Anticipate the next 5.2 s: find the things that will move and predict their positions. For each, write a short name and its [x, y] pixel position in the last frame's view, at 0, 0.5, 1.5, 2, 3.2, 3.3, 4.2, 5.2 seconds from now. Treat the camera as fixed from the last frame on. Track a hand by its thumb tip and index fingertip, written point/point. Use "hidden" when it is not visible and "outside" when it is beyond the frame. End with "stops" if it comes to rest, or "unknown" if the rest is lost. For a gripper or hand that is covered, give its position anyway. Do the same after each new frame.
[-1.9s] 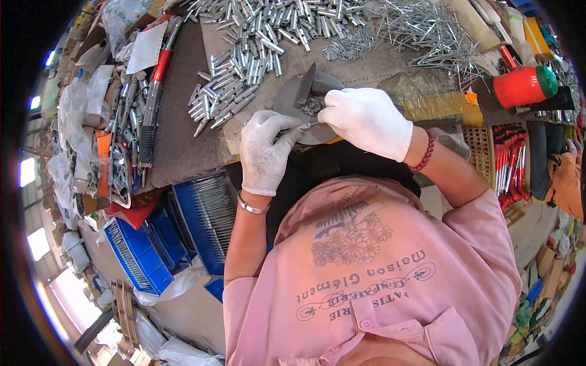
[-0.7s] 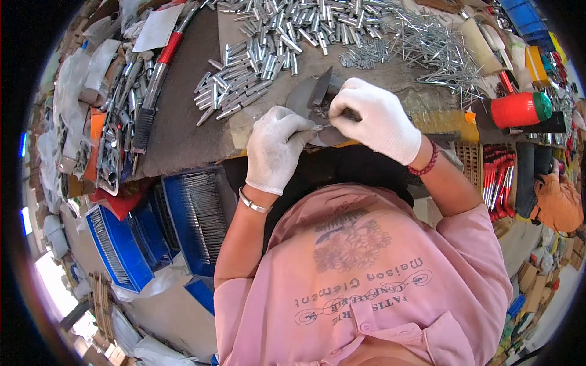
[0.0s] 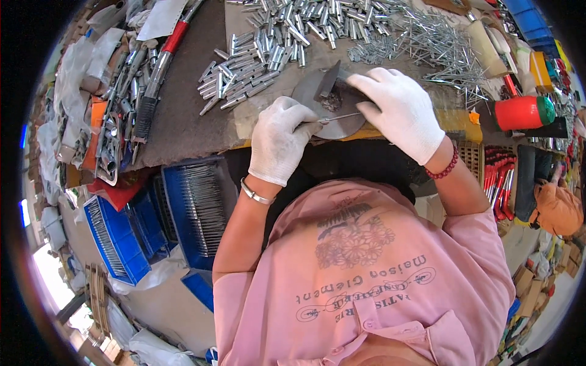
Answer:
hammer with dark handle: [344, 85] [343, 115] [344, 91] stops
short silver metal cylinder: [320, 122] [311, 121] [307, 127] [205, 186] hidden hidden hidden hidden
thin metal rod: [344, 116] [337, 130] [323, 156] [234, 195] hidden hidden hidden hidden
thin metal rod: hidden hidden hidden hidden hidden hidden [409, 70] [327, 119]
left hand: [315, 125]/[312, 120] [311, 127]/[307, 120] [310, 148]/[291, 120] [215, 190]/[202, 187] [258, 94]/[256, 86] [263, 92]/[262, 87] [301, 123]/[301, 113] [308, 125]/[309, 117]
right hand: [366, 100]/[355, 81] [376, 134]/[356, 116] [333, 175]/[326, 169] [362, 123]/[345, 106] [357, 149]/[348, 147] [365, 148]/[358, 146] [418, 71]/[419, 70] [344, 119]/[339, 116]

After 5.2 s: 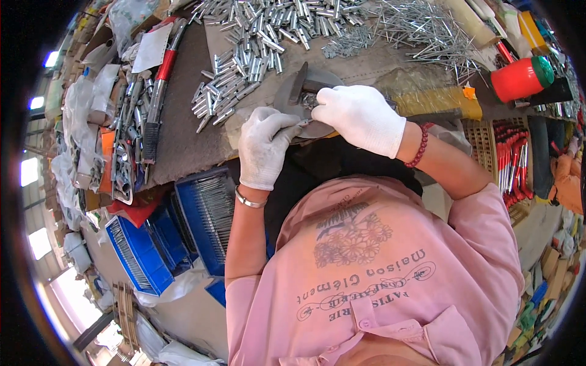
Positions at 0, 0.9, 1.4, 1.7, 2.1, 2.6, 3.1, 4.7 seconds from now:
hammer with dark handle: [313, 86] [313, 86] [313, 86] [313, 86] [334, 89] [335, 96] [329, 88] [329, 88]
thin metal rod: [311, 120] [333, 113] [332, 113] [332, 113] [331, 112] [327, 114] [324, 141] hidden
left hand: [296, 128]/[294, 121] [297, 131]/[296, 126] [299, 131]/[296, 126] [299, 128]/[295, 124] [301, 126]/[298, 122] [300, 128]/[296, 122] [295, 134]/[291, 121] [206, 231]/[200, 236]
right hand: [328, 117]/[322, 115] [357, 59]/[357, 57] [314, 116]/[316, 113] [317, 121]/[318, 115] [360, 103]/[342, 81] [363, 116]/[340, 95] [342, 150]/[342, 141] [347, 117]/[333, 112]

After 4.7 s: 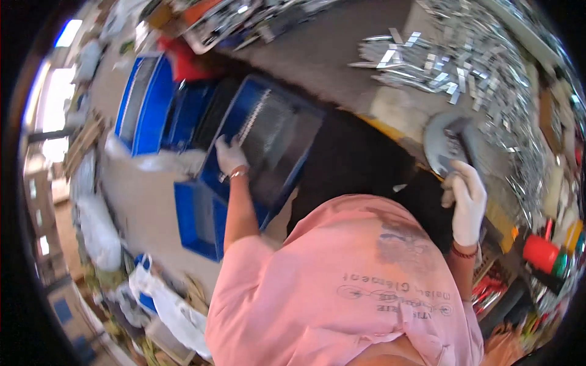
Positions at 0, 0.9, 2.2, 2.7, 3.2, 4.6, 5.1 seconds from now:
short silver metal cylinder: hidden [401, 102] [433, 148] stops
left hand: [232, 138]/[221, 137] [399, 107]/[400, 102] [427, 147]/[432, 143] [424, 149]/[430, 145] stops
right hand: [457, 177]/[451, 164] [509, 202]/[511, 200] [455, 170]/[455, 169] [452, 168]/[449, 164] [491, 148]/[490, 144] [443, 157]/[446, 155] [441, 157]/[444, 156]

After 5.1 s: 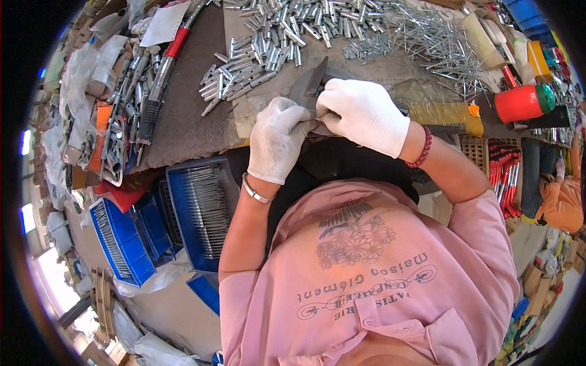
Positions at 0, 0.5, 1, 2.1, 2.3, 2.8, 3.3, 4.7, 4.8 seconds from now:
hammer with dark handle: [327, 80] [356, 88] [344, 100] [343, 86] stops
short silver metal cylinder: [314, 120] [315, 119] [314, 119] [274, 127] [215, 175] hidden hidden hidden hidden
thin metal rod: hidden [343, 113] [336, 114] [302, 164] [245, 185] hidden hidden hidden hidden
short silver metal cylinder: hidden hidden hidden hidden hidden hidden hidden [248, 119] [264, 122]
left hand: [310, 124]/[309, 118] [309, 122]/[308, 116] [308, 126]/[305, 118] [286, 145]/[267, 126] [225, 180]/[214, 175] [210, 227]/[203, 230] [177, 181]/[171, 181] [239, 120]/[242, 112] [257, 119]/[259, 116]
right hand: [328, 117]/[329, 113] [377, 107]/[365, 84] [371, 124]/[355, 103] [346, 154]/[331, 131] [366, 107]/[352, 89] [363, 101]/[350, 89] [355, 117]/[340, 109] [444, 84]/[445, 84] [441, 86]/[442, 80]

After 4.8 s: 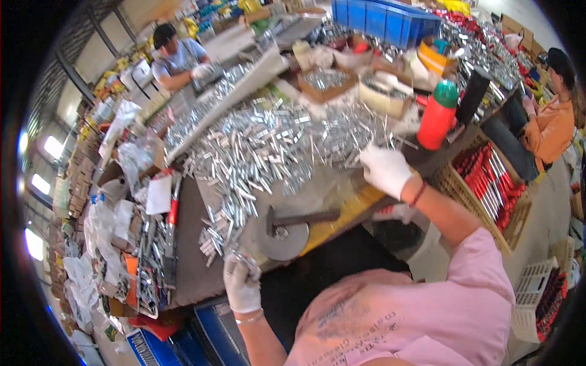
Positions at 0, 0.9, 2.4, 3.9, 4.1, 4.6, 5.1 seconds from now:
hammer with dark handle: [297, 220] [297, 220] [297, 220] [297, 220] [282, 216] [299, 227] [303, 233]
short silver metal cylinder: [245, 263] [279, 246] stops
left hand: [239, 262]/[241, 259] [279, 251]/[274, 245] stops
right hand: [367, 167]/[366, 162] [307, 233]/[306, 233] [302, 222]/[297, 220] [291, 243]/[290, 240] [296, 228]/[286, 220] [325, 233]/[302, 224] [329, 235]/[309, 231]

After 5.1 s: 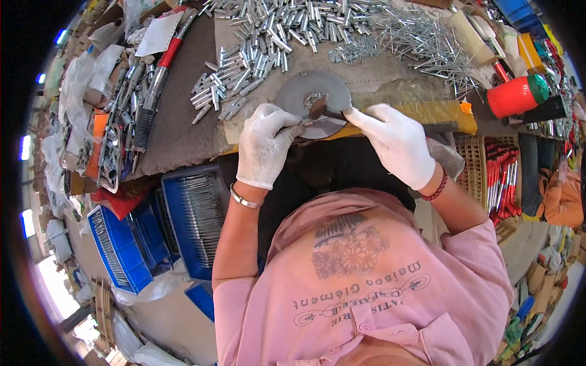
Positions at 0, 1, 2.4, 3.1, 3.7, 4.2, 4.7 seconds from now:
hammer with dark handle: [334, 114] [333, 91] stops
short silver metal cylinder: [303, 123] [295, 133] hidden hidden hidden hidden hidden
thin metal rod: [322, 131] [311, 159] hidden hidden hidden hidden hidden
short silver metal cylinder: hidden hidden hidden [271, 108] [301, 121] stops
thin metal rod: hidden hidden hidden hidden [333, 115] [313, 120] [332, 117]
left hand: [299, 127]/[296, 121] [298, 148]/[276, 124] [180, 179]/[172, 179] [271, 115]/[269, 109] [299, 125]/[297, 121] [294, 127]/[294, 119] [297, 129]/[296, 124]
right hand: [369, 131]/[350, 115] [322, 176]/[318, 168] [342, 121]/[329, 111] [433, 85]/[433, 82] [350, 114]/[349, 111] [330, 115]/[327, 115] [358, 66]/[354, 62]

